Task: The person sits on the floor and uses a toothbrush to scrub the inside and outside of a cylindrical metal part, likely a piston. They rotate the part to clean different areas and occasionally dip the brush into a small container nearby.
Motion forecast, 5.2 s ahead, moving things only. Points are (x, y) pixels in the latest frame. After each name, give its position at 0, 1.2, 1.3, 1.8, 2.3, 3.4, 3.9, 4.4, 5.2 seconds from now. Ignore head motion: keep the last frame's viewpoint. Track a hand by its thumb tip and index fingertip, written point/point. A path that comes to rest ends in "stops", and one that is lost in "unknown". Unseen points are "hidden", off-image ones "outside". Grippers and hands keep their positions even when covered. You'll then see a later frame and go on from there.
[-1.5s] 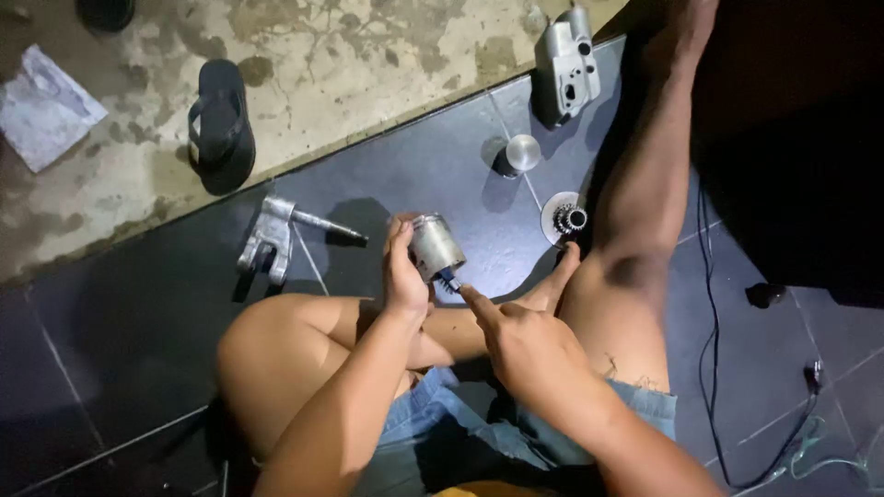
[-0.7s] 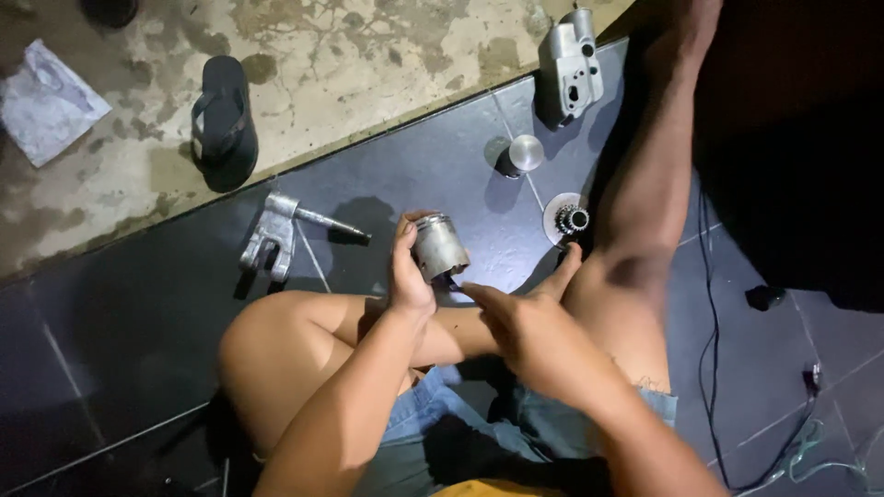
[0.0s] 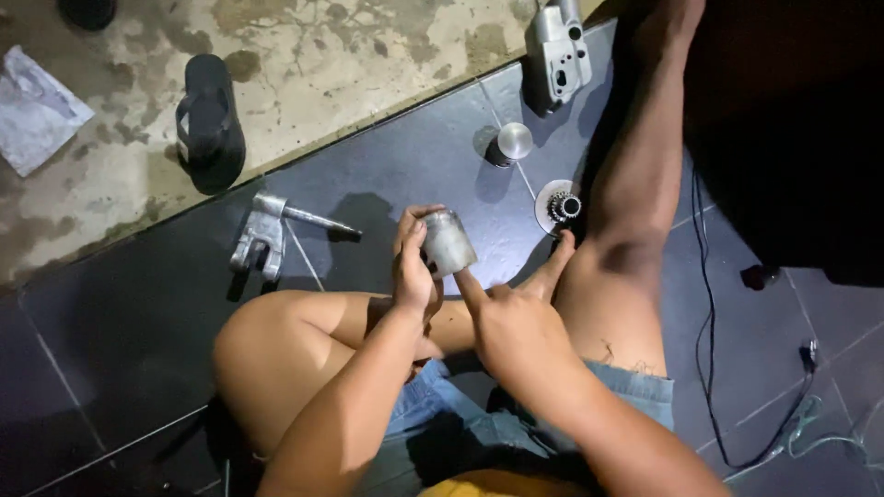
silver metal piston: (447, 243) (451, 241) (445, 241) (454, 247) (444, 242) (433, 243) (427, 241) (440, 245) (431, 245)
left hand: (420, 226)/(437, 214) (425, 221)/(441, 217) (421, 221)/(436, 214) (430, 228)/(447, 219) (420, 225)/(437, 216) (398, 222)/(430, 214) (393, 212)/(420, 210) (408, 215)/(435, 213) (400, 215)/(425, 215)
right hand: (492, 315)/(467, 264) (486, 303)/(471, 269) (492, 315)/(468, 271) (495, 326)/(476, 271) (491, 323)/(467, 273) (493, 313)/(473, 268) (492, 313)/(473, 277) (488, 298)/(470, 263) (494, 332)/(470, 282)

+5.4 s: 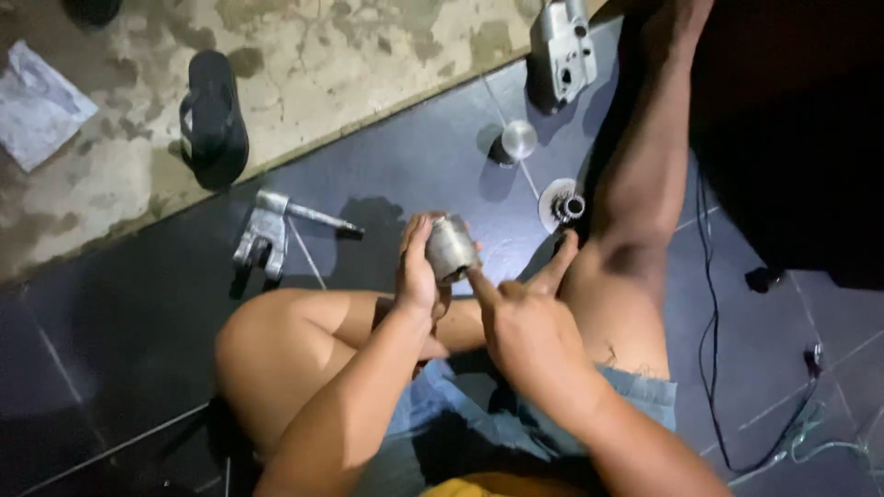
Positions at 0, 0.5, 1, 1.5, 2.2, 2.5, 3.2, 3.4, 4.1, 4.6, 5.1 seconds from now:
left hand: (424, 221)/(445, 219) (418, 215)/(442, 214) (410, 214)/(439, 217) (409, 214)/(437, 217) (411, 223)/(435, 217) (425, 217)/(441, 207) (423, 218)/(436, 211) (419, 221)/(447, 210) (405, 212)/(433, 206) (411, 214)/(435, 209) (419, 213)/(441, 209)
right hand: (502, 317)/(478, 262) (501, 317)/(481, 267) (506, 334)/(485, 285) (501, 325)/(479, 279) (499, 332)/(471, 284) (502, 314)/(477, 264) (505, 325)/(475, 273) (491, 307)/(469, 257) (504, 331)/(470, 274) (506, 329)/(472, 271) (505, 316)/(474, 263)

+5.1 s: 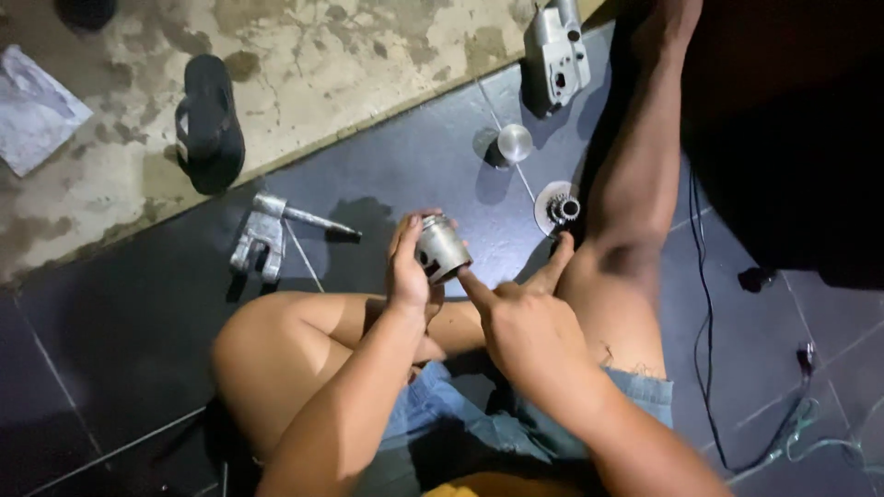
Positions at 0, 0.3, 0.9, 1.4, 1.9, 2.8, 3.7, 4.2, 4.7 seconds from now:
silver metal piston: (442, 248) (435, 247) (426, 243) (440, 247) (439, 248) (436, 248) (443, 259) (471, 308) (495, 335)
blue toothbrush: (453, 278) (452, 278) (450, 277) (453, 277) (457, 278) (458, 276) (486, 333) (513, 390) (525, 408)
left hand: (413, 220)/(435, 215) (408, 217)/(431, 212) (391, 215)/(420, 207) (409, 220)/(436, 214) (408, 219)/(434, 212) (404, 221)/(430, 214) (408, 231)/(438, 224) (432, 282)/(465, 270) (451, 303)/(485, 290)
right hand: (500, 321)/(469, 269) (488, 306)/(467, 263) (482, 312)/(462, 276) (484, 308)/(465, 269) (489, 316)/(471, 278) (491, 312)/(479, 288) (526, 363)/(505, 326) (543, 428)/(529, 395) (552, 450)/(542, 419)

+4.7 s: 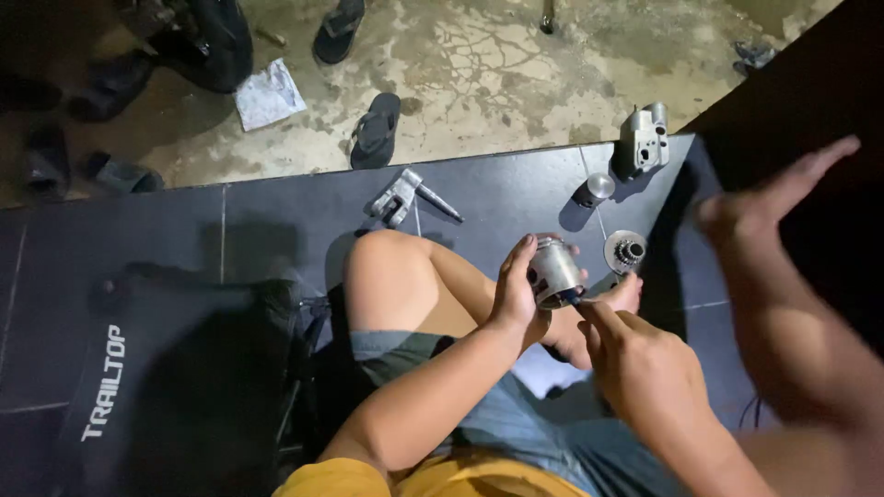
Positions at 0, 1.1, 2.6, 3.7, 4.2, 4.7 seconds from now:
silver metal piston: (555, 273) (530, 230) (515, 242) (509, 249) stops
blue toothbrush: (576, 300) (540, 291) (531, 254) (525, 258) (527, 253) (527, 262)
left hand: (530, 238)/(555, 240) (504, 209)/(537, 209) (499, 220)/(514, 217) (488, 225)/(510, 227) (495, 225)/(517, 227) (490, 228)/(511, 231)
right hand: (591, 336)/(587, 310) (543, 300)/(541, 288) (534, 302)/(541, 256) (546, 287)/(537, 262) stops

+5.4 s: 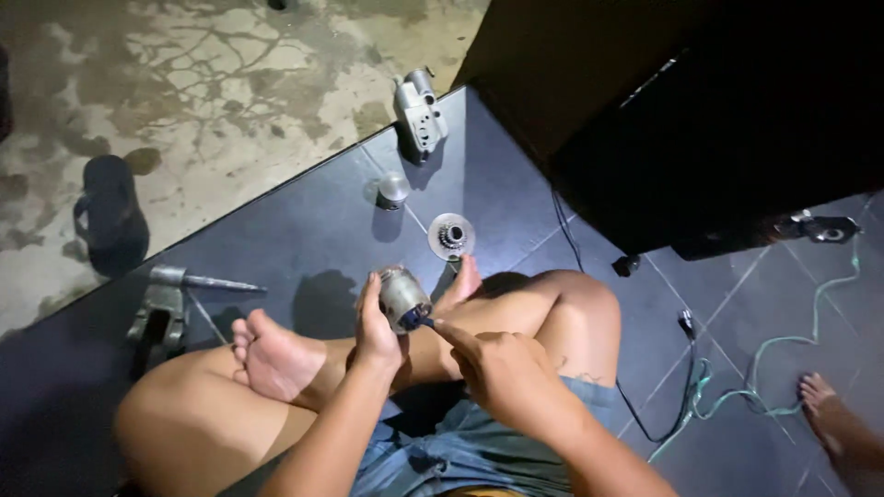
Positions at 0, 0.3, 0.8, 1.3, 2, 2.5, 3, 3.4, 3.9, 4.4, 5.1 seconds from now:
silver metal piston: (403, 300) (466, 293) (584, 317) (571, 320) (393, 304) (389, 303) (391, 297) (387, 303) (384, 302) (390, 299) (390, 294)
blue toothbrush: (427, 322) (495, 323) (639, 353) (629, 352) (405, 335) (406, 346) (404, 320) (401, 327) (407, 339) (402, 323) (459, 376)
left hand: (370, 275)/(397, 268) (436, 261)/(468, 262) (565, 274)/(596, 291) (554, 276)/(587, 290) (362, 284)/(388, 279) (366, 290)/(376, 274) (375, 282)/(380, 276) (374, 286)/(379, 278) (365, 286)/(374, 281) (371, 280)/(381, 273) (371, 276)/(373, 253)
right hand: (464, 361)/(438, 313) (524, 375)/(506, 322) (650, 420)/(653, 366) (630, 408)/(640, 361) (432, 383)/(412, 330) (444, 386)/(418, 343) (430, 369)/(412, 317) (422, 386)/(413, 326) (433, 382)/(415, 334) (420, 370)/(410, 320) (469, 397)/(460, 379)

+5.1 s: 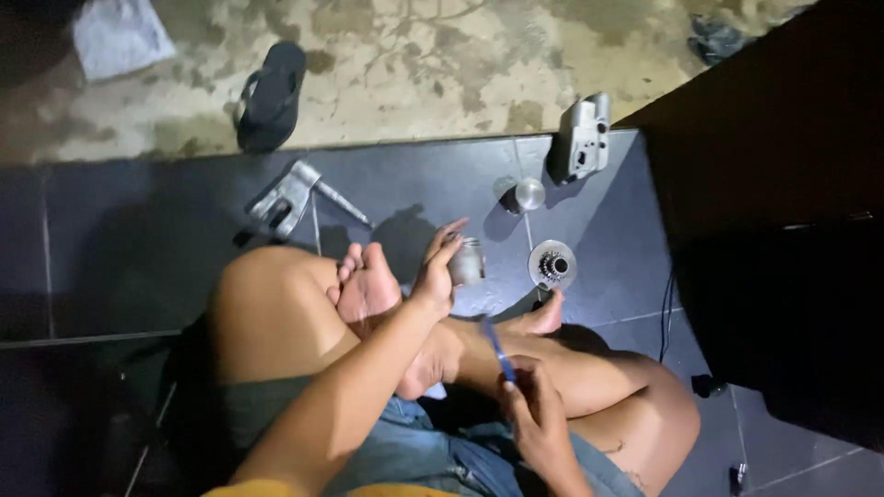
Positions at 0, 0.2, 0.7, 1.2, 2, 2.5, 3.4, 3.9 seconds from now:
silver metal piston: (467, 262) (478, 278) (475, 294) (474, 296) (476, 293) (478, 290) (469, 294) (469, 291)
blue toothbrush: (504, 362) (514, 340) (506, 313) (494, 330) (517, 300) stops
left hand: (458, 239)/(466, 220) (473, 253)/(474, 222) (474, 262)/(494, 247) (477, 256)/(499, 252) (478, 261)/(498, 255) (479, 259)/(503, 256) (473, 255)/(499, 257) (468, 252)/(495, 254)
right hand: (507, 383)/(504, 365) (524, 361)/(524, 350) (521, 324)/(525, 329) (516, 324)/(516, 325) (517, 318)/(517, 316) (517, 323)/(518, 326) (520, 316)/(529, 325) (520, 309)/(529, 321)

